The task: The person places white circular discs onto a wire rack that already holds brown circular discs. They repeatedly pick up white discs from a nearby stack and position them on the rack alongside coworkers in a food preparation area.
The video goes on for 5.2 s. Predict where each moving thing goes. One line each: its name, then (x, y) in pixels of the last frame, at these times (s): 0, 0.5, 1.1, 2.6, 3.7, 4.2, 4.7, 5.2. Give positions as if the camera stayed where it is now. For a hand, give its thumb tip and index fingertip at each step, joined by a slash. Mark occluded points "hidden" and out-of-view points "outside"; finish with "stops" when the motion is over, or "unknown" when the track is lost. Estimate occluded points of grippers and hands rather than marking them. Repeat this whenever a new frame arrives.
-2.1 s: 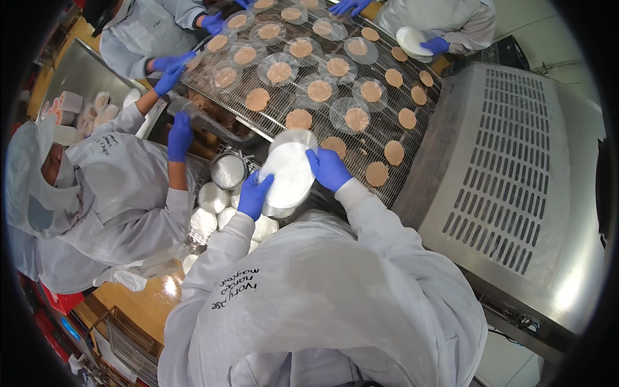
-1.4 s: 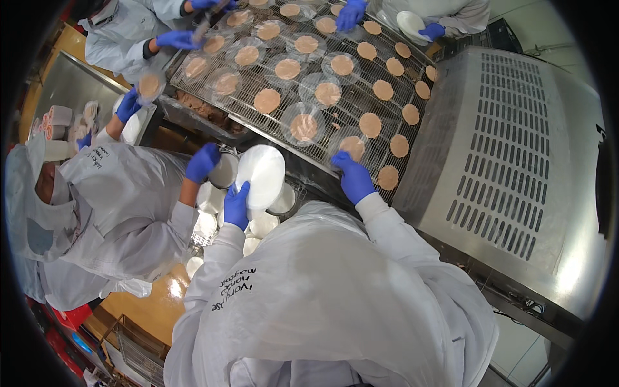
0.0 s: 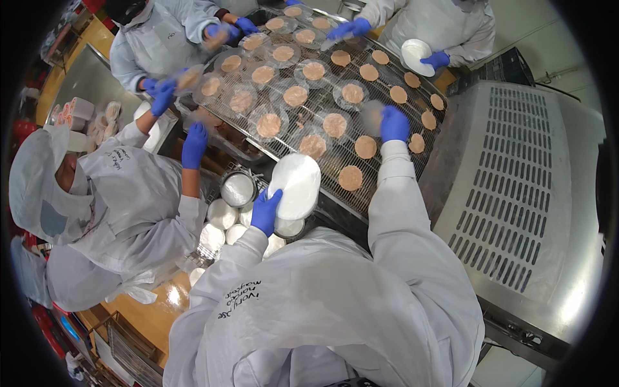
stack of white discs: (295, 186) (295, 178) (296, 197) (290, 197) (261, 185) (264, 178) (268, 184) (269, 182)
translucent round sheet: (372, 117) (363, 106) (363, 106) (363, 106) (363, 106) (363, 106) hidden hidden
translucent round sheet: hidden hidden (382, 159) (220, 85) stops
translucent round sheet: hidden hidden hidden (412, 139) (299, 54) stops
translucent round sheet: hidden hidden hidden hidden (264, 113) (232, 109) stops
translucent round sheet: hidden hidden hidden hidden hidden hidden (288, 147) (337, 115)
left hand: (280, 191)/(279, 185) (281, 185)/(281, 179) (283, 204)/(283, 197) (278, 202)/(278, 195) (250, 195)/(250, 189) (253, 187)/(252, 181) (256, 186)/(256, 181) (257, 189)/(257, 183)
right hand: (381, 112)/(381, 110) (317, 165)/(314, 152) (371, 154)/(370, 149) (405, 141)/(405, 138) (307, 148)/(302, 143) (323, 114)/(317, 112) (307, 131)/(307, 134) (342, 126)/(340, 120)

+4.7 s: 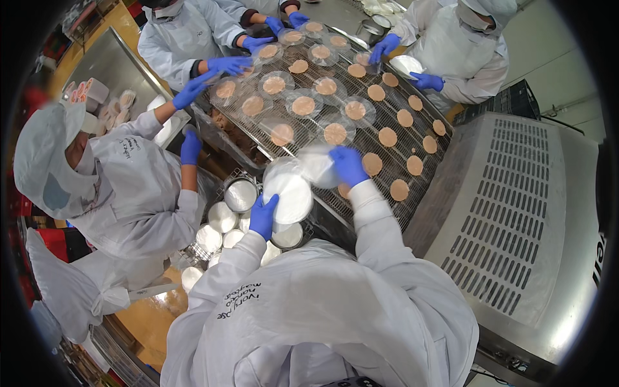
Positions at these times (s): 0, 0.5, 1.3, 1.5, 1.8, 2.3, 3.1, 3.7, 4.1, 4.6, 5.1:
stack of white discs: (287, 195) (288, 194) (281, 191) (278, 194) (275, 190) (285, 192) (292, 197) (301, 200) (297, 191) (293, 204) (297, 195)
translucent round sheet: (317, 166) (361, 143) (327, 117) (327, 117) (327, 117) (327, 117) (327, 117) (327, 117) (327, 117) hidden hidden
translucent round sheet: hidden hidden hidden hidden hidden (263, 164) (339, 123) stops
translucent round sheet: hidden hidden hidden hidden hidden hidden hidden (395, 130) (373, 117) stops
translucent round sheet: hidden hidden hidden hidden hidden hidden hidden hidden (300, 173) (398, 136) (326, 68)
left hand: (277, 197)/(275, 191) (278, 199)/(277, 194) (271, 198)/(270, 193) (267, 200)/(267, 196) (263, 195)/(261, 191) (274, 197)/(274, 190) (279, 203)/(278, 197) (289, 201)/(289, 196) (285, 194)/(286, 188) (281, 205)/(281, 201) (284, 197)/(286, 192)
right hand: (328, 152)/(327, 154) (358, 150)/(356, 144) (322, 137)/(321, 130) (314, 142)/(313, 138) (342, 101)/(338, 98) (293, 174)/(297, 170) (317, 172)/(316, 159) (386, 132)/(384, 126) (306, 179)/(311, 170) (395, 138)/(397, 128) (309, 183)/(311, 174)

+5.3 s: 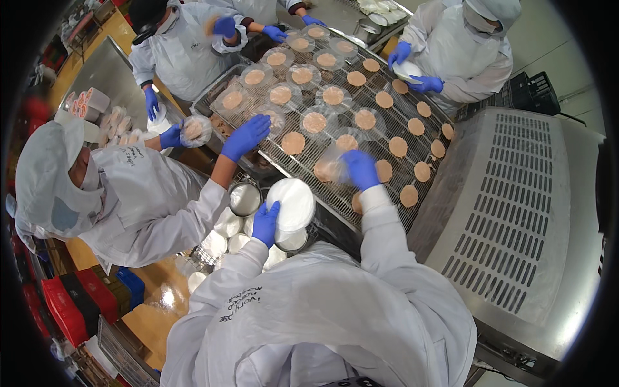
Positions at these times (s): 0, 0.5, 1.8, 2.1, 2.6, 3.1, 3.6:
translucent round sheet: (335, 164) (362, 155) (318, 112) stops
translucent round sheet: hidden hidden hidden (326, 163) (392, 138) (364, 123) (364, 123)
translucent round sheet: hidden hidden hidden hidden hidden (330, 166) (388, 144)
right hand: (344, 158)/(344, 158) (363, 165)/(361, 155) (326, 177)/(324, 157) (331, 158)/(326, 154) (379, 154)/(379, 144) (338, 162)/(338, 157) (376, 159)/(377, 154)

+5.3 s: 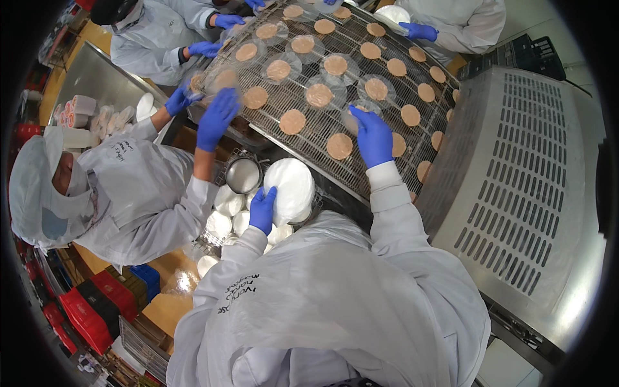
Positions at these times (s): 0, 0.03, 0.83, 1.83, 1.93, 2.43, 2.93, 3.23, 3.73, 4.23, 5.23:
stack of white discs: (288, 189) (288, 189) (295, 177) (300, 166) (293, 166) (287, 165) (283, 166) (275, 164) (272, 177) (270, 169) (272, 170)
translucent round sheet: (361, 116) (360, 114) outside outside outside outside outside outside hidden hidden hidden
translucent round sheet: hidden hidden (279, 135) (341, 4) (341, 4) (341, 4) (341, 4) (341, 4) (341, 4) (341, 4) hidden
translucent round sheet: hidden hidden hidden hidden hidden (281, 144) (327, 82) (293, 63) stops
translucent round sheet: hidden hidden hidden hidden hidden hidden hidden hidden (380, 50) outside outside
left hand: (274, 189)/(272, 184) (273, 190)/(272, 185) (282, 184)/(281, 177) (283, 175)/(284, 168) (277, 176)/(278, 168) (273, 170)/(271, 164) (270, 175)/(266, 170) (263, 172)/(261, 168) (261, 188)/(258, 184) (261, 174)/(259, 169) (261, 178)/(260, 174)
right hand: (355, 122)/(350, 112) (356, 121)/(350, 110) (332, 129)/(331, 124) (353, 71)/(350, 57) (349, 78)/(346, 71) (306, 138)/(309, 129) (342, 111)/(334, 108) (299, 132)/(298, 113) (382, 66)/(380, 52) (277, 135)/(277, 122) (325, 104)/(321, 105)

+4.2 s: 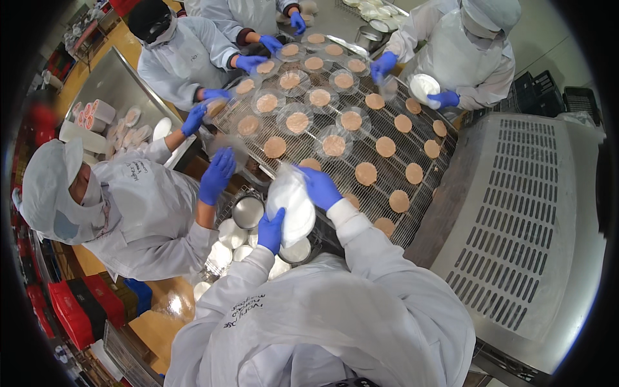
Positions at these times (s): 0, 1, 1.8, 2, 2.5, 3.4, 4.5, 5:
stack of white discs: (291, 207) (291, 208) (289, 213) (295, 212) (287, 210) (296, 222) (285, 223) (303, 210)
translucent round sheet: hidden (314, 174) (339, 166) (339, 166) (339, 166) (339, 166) hidden hidden
translucent round sheet: hidden hidden (400, 169) (319, 101) stops
translucent round sheet: hidden hidden hidden hidden hidden (384, 196) (336, 154) (336, 154)
left hand: (283, 210)/(280, 206) (282, 213)/(280, 210) (283, 219)/(281, 215) (286, 218)/(282, 215) (281, 221)/(280, 214) (287, 224)/(285, 219) (277, 227)/(276, 222) (290, 217)/(290, 212)
right hand: (299, 181)/(300, 171) (336, 160)/(333, 160) (393, 156)/(393, 149) (360, 133)/(358, 120) (332, 188)/(332, 176) (364, 183)/(364, 175) (365, 168)/(364, 162) (327, 187)/(326, 186)

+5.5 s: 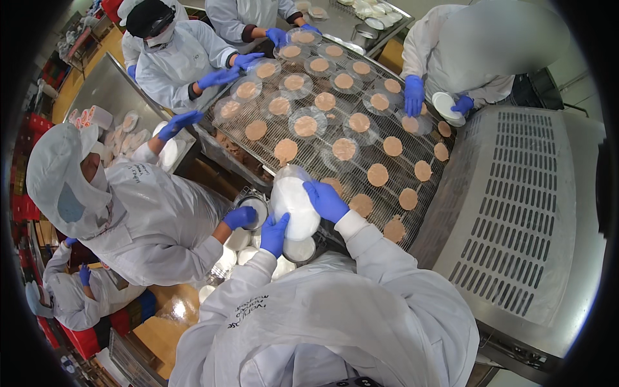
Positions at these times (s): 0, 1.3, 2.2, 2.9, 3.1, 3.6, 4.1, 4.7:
stack of white discs: (295, 205) (290, 209) (291, 206) (286, 208) (282, 217) (288, 215) (285, 216) (293, 205)
translucent round sheet: (292, 184) (264, 106) (264, 106) (264, 106) (264, 106) (264, 106) hidden hidden
translucent round sheet: hidden (388, 132) (355, 117) (316, 100) stops
translucent round sheet: hidden hidden hidden (322, 154) (396, 146) (371, 138) stops
left hand: (286, 215)/(285, 209) (282, 217)/(280, 213) (280, 214)/(278, 209) (279, 212)/(279, 207) (274, 221)/(272, 216) (279, 219)/(277, 214) (272, 221)/(272, 216) (279, 211)/(280, 207)
right hand: (306, 182)/(306, 181) (388, 139)/(388, 132) (359, 133)/(355, 129) (349, 156)/(347, 155) (401, 143)/(402, 140) (379, 168)/(379, 165) (365, 137)/(362, 129) (308, 184)/(303, 178)

